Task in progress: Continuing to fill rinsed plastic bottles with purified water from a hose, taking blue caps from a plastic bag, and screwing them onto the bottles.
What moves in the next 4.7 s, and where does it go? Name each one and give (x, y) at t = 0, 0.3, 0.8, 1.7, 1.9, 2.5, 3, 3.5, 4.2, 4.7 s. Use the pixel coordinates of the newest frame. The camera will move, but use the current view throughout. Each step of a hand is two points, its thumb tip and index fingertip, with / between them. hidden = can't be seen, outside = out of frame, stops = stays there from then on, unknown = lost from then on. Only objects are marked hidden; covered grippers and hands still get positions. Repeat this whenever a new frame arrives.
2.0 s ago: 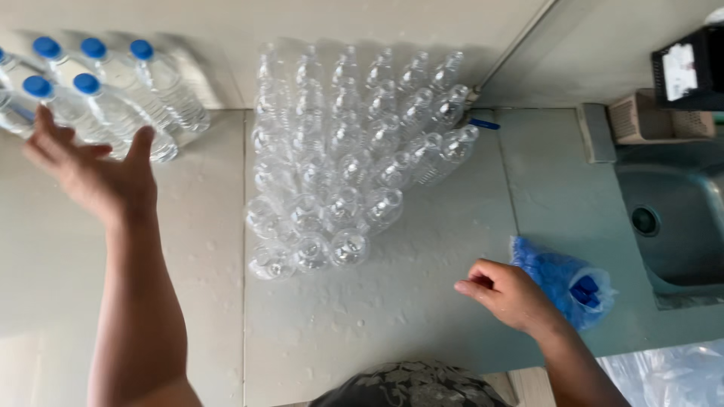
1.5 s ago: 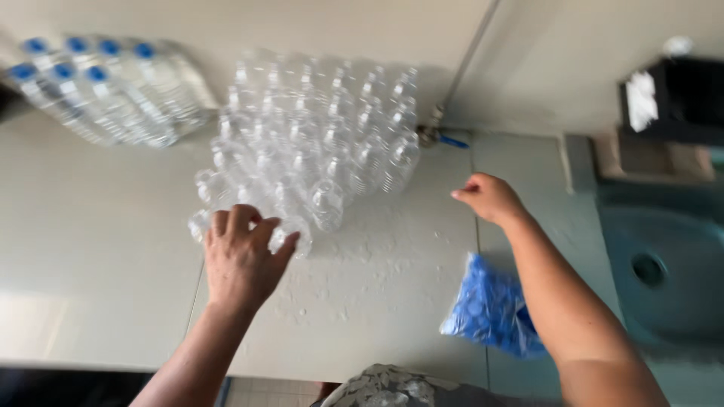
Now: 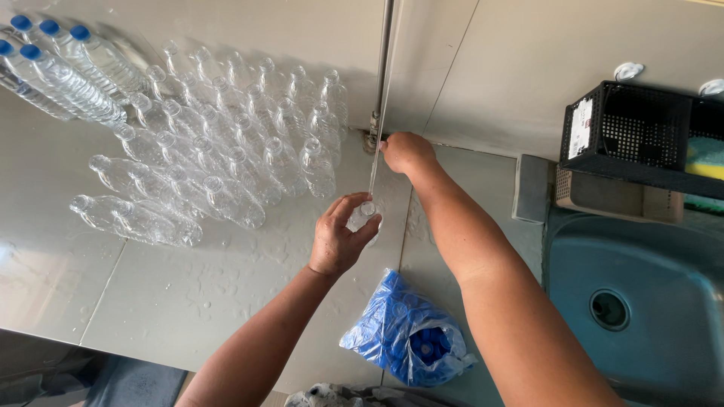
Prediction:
left hand: (378, 217)/(370, 200) (379, 215)/(370, 199) (378, 215)/(368, 198) (378, 216)/(369, 199) (378, 216)/(369, 200) (376, 217)/(367, 199) (376, 217)/(368, 201) (377, 217)/(367, 199) (380, 238)/(374, 196) (378, 237)/(373, 194)

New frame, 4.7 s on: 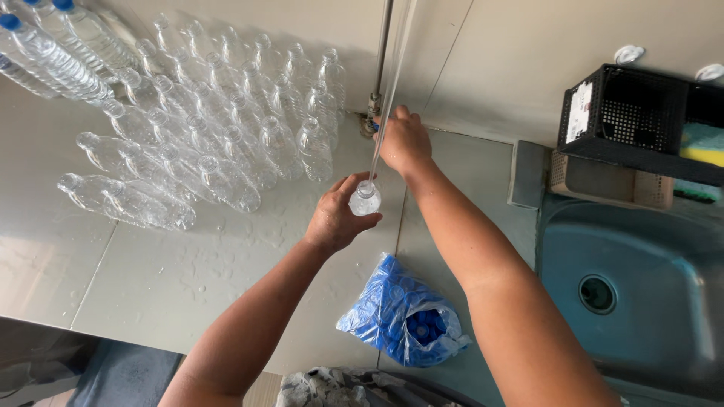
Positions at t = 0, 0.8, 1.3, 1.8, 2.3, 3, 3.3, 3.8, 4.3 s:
right hand: (378, 137)/(378, 126) (391, 131)/(383, 137) (392, 134)/(379, 127) (393, 136)/(379, 128) (394, 138)/(386, 137) (395, 137)/(383, 126) (396, 134)/(381, 127) (395, 141)/(382, 129) (390, 151)/(385, 124)

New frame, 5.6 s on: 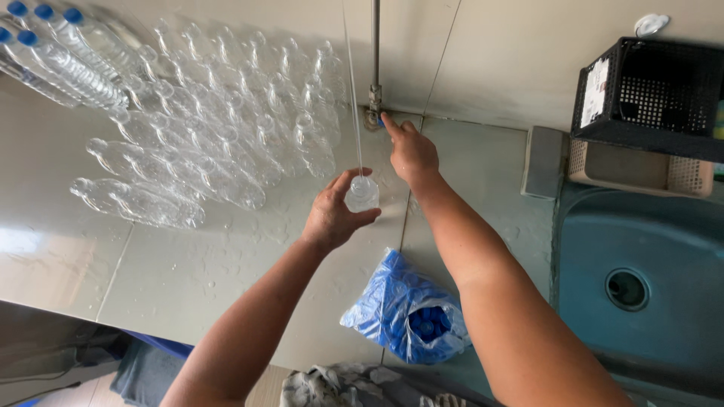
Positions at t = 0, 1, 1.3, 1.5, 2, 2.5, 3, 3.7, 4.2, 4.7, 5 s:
clear plastic bottle: (362, 194) (328, 219) (328, 219) (328, 219) (328, 219) (352, 202) (353, 200) (356, 196) (279, 270) (311, 229) (306, 237)
blue bottle cap: hidden (421, 320) (375, 293) (367, 287) (390, 188) (365, 189) (369, 189) (367, 176) (321, 224) (256, 242) (225, 250)
left hand: (377, 215)/(369, 171) (360, 219)/(332, 155) (376, 307)/(373, 295) (354, 280)/(348, 287) (370, 240)/(331, 170) (390, 215)/(377, 176) (385, 211)/(376, 174) (391, 211)/(377, 174) (277, 219)/(327, 193) (279, 242)/(258, 237) (269, 266)/(234, 256)
right hand: (397, 140)/(387, 117) (420, 335)/(432, 332) (383, 304)/(376, 296) (371, 287)/(357, 264) (393, 200)/(380, 175) (372, 199)/(365, 185) (378, 194)/(371, 186) (350, 176)/(385, 180) (289, 237)/(340, 226) (338, 196)/(348, 217) (324, 212)/(339, 226)

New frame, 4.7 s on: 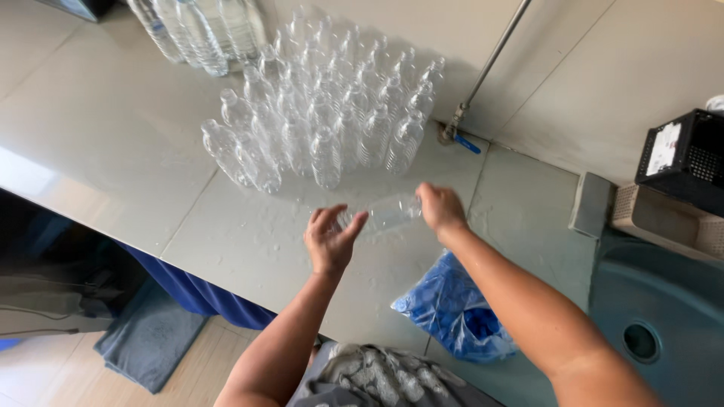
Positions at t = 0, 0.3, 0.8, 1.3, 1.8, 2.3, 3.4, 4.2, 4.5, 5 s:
clear plastic bottle: (385, 214) (377, 221) (281, 238) (124, 135) (217, 55) (216, 43) stops
clear plastic bottle: (227, 155) (227, 155) (227, 155) (227, 155) (227, 155) (227, 155) (445, 199) stops
blue bottle cap: (388, 197) (351, 201) (298, 207) (244, 95) (206, 18) (203, 8) stops
left hand: (366, 215)/(345, 207) (362, 230)/(337, 213) (257, 232)/(264, 246) (104, 161)/(74, 137) (120, 193)/(107, 182) (224, 171)/(207, 132) (451, 222)/(451, 182) (451, 213)/(448, 173) stops
right hand: (420, 189)/(420, 210) (401, 201)/(412, 216) (284, 200)/(310, 216) (110, 73)/(144, 90) (186, 19)/(215, 20) (407, 86)/(419, 83) (463, 137)/(460, 144) (464, 136)/(466, 141) (467, 139)/(467, 144) (465, 133)/(462, 141)

